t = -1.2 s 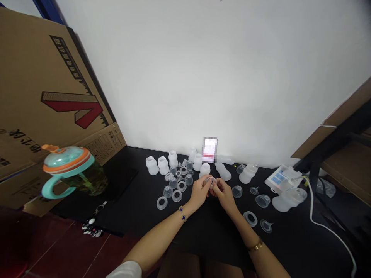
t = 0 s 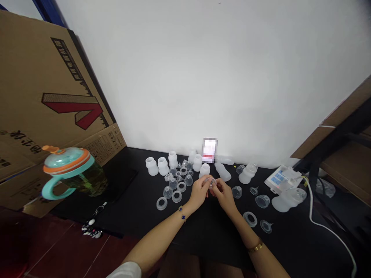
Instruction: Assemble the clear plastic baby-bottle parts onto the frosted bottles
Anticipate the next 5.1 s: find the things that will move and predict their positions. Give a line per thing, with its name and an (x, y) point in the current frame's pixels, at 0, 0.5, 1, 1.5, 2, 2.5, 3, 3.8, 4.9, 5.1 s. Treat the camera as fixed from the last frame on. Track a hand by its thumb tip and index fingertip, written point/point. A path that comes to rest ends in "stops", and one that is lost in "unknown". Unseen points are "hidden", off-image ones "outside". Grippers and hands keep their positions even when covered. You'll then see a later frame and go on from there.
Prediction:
right hand: (211, 183)/(212, 188) (211, 183)/(212, 188) (211, 183)/(212, 188) (213, 182)/(214, 181) (214, 181)/(213, 180) (213, 181)/(214, 180) (213, 182)/(213, 180) (213, 182)/(213, 180) (213, 181)/(212, 180) (213, 181)/(209, 182)

